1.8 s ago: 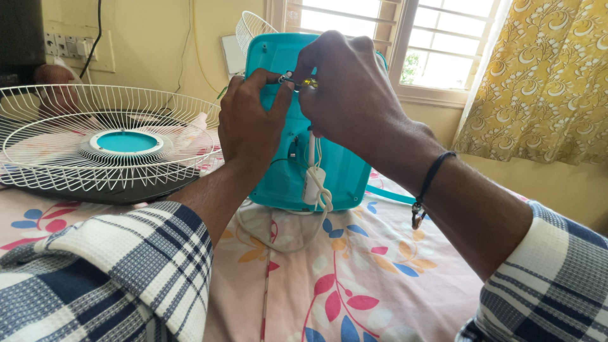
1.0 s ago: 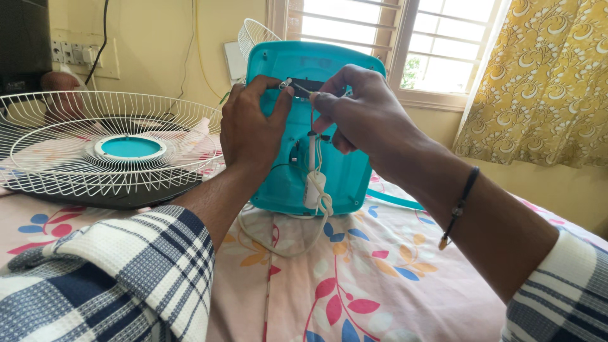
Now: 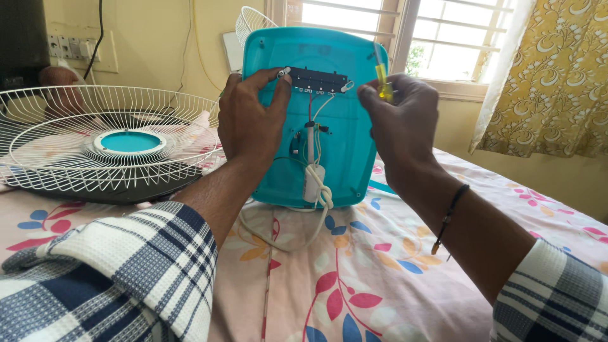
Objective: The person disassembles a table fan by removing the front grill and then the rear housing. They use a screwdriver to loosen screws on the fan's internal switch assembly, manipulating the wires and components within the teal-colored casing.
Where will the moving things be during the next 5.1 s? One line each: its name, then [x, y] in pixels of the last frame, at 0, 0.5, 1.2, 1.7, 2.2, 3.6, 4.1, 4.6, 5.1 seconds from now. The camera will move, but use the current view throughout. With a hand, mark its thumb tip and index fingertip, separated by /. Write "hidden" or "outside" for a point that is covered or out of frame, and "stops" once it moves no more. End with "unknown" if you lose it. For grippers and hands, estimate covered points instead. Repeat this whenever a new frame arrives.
yellow-handled screwdriver: [382, 80] [372, 81] [368, 81] [402, 173] [389, 200] stops
black switch assembly: [316, 81] [315, 82] [312, 80] [308, 80] [302, 79] [311, 83] stops
left hand: [287, 80]/[280, 74] [287, 81]/[280, 75] [299, 100]/[293, 71] [295, 99]/[287, 69] [292, 99]/[282, 70] [250, 88]/[234, 69] [143, 215]/[140, 203] [153, 218]/[150, 217] [167, 161]/[157, 169]
right hand: [363, 92]/[369, 94] [343, 89]/[350, 97] [342, 88]/[350, 98] [399, 178]/[407, 177] [378, 188]/[383, 182] [327, 83]/[369, 57] [324, 78]/[363, 58] [322, 82]/[365, 62] [326, 83]/[367, 63]

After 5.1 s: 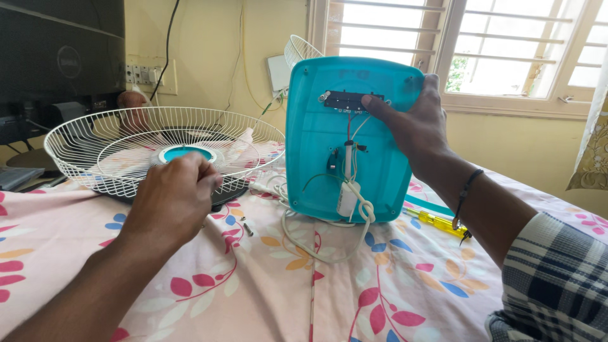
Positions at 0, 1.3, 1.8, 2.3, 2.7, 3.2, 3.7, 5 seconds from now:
left hand: [219, 176]/[209, 182] [354, 81]/[347, 60] [352, 75]/[344, 56] [354, 92]/[359, 71] [328, 77]/[301, 43] [345, 102]/[312, 65] [344, 107]/[300, 81] [354, 106]/[297, 72]
right hand: [364, 103]/[405, 82] [362, 90]/[368, 72] [374, 82]/[377, 76] [382, 113]/[392, 110] [381, 108]/[391, 109] [382, 107]/[390, 110] [384, 106]/[392, 106] [395, 99]/[402, 96]

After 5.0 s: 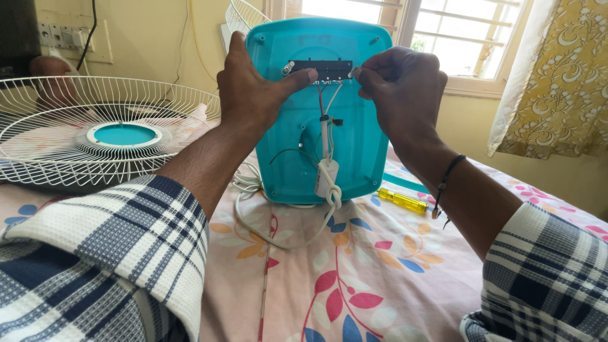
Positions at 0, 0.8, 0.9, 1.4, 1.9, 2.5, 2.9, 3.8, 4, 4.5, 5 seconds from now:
yellow-handled screwdriver: [396, 199] [396, 199] [396, 199] [396, 199] [396, 199] [396, 199] [396, 199] [396, 199] [396, 199] [444, 151] [429, 88]
left hand: [314, 76]/[249, 34] [315, 77]/[258, 41] [315, 78]/[257, 40] [317, 76]/[260, 41] [317, 76]/[259, 37] [318, 75]/[260, 41] [317, 74]/[261, 40] [318, 76]/[262, 43] [314, 79]/[262, 43] [313, 79]/[265, 34] [317, 75]/[274, 38]
right hand: [357, 68]/[364, 65] [357, 67]/[363, 70] [358, 66]/[365, 70] [358, 63]/[364, 71] [356, 57]/[363, 69] [352, 63]/[369, 64] [361, 61]/[363, 66] [399, 107]/[403, 116] [411, 166]/[416, 173] [432, 158]/[434, 159] [414, 82]/[406, 77]

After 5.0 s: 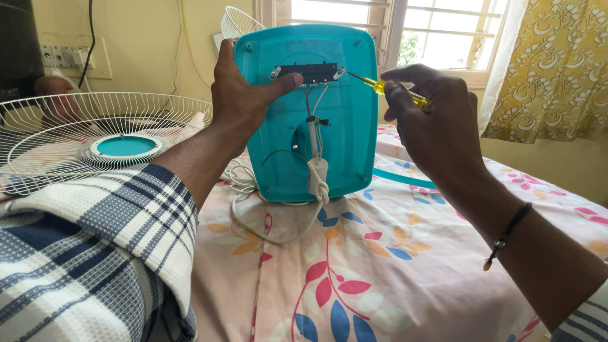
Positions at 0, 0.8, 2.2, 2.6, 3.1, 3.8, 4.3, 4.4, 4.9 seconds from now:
yellow-handled screwdriver: [388, 89] [385, 81] [375, 65] [377, 68] [376, 68] [373, 80] [363, 71] [379, 75] [375, 75]
right hand: [390, 82]/[383, 77] [385, 74]/[383, 68] [358, 64]/[373, 63] [355, 79]/[364, 67] [367, 71]/[362, 67] [357, 94]/[354, 72] [364, 64]/[369, 70] [367, 61]/[367, 60] [366, 82]/[367, 77]

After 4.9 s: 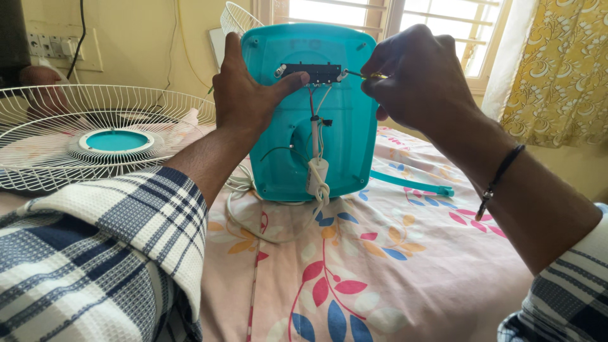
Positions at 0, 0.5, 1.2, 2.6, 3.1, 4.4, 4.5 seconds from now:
yellow-handled screwdriver: [380, 78] [382, 72] [359, 75] [387, 78] [382, 75] [386, 86] [360, 77]
right hand: [370, 84]/[371, 79] [370, 57]/[372, 68] [363, 81]/[367, 78] [374, 62]/[379, 68] [372, 82]/[375, 78] [368, 67]/[375, 68] [361, 83]/[373, 73]

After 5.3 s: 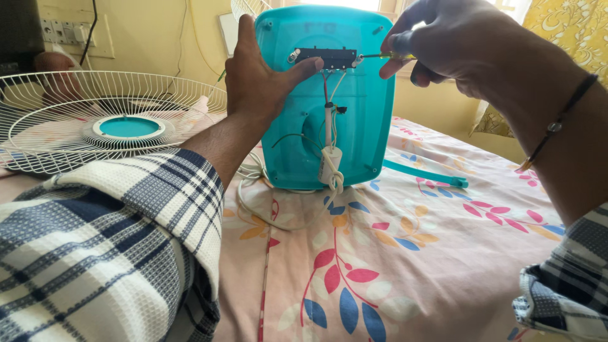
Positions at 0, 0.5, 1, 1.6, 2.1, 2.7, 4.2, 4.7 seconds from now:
yellow-handled screwdriver: [399, 56] [378, 59] [392, 65] [374, 61] [397, 58] [374, 60] [390, 60] [395, 66]
right hand: [390, 41]/[388, 47] [382, 60]/[386, 53] [377, 76]/[390, 59] [381, 63]/[382, 61] [387, 68]/[386, 51] [375, 59]/[382, 56] [386, 43]/[384, 52] [388, 81]/[387, 63]

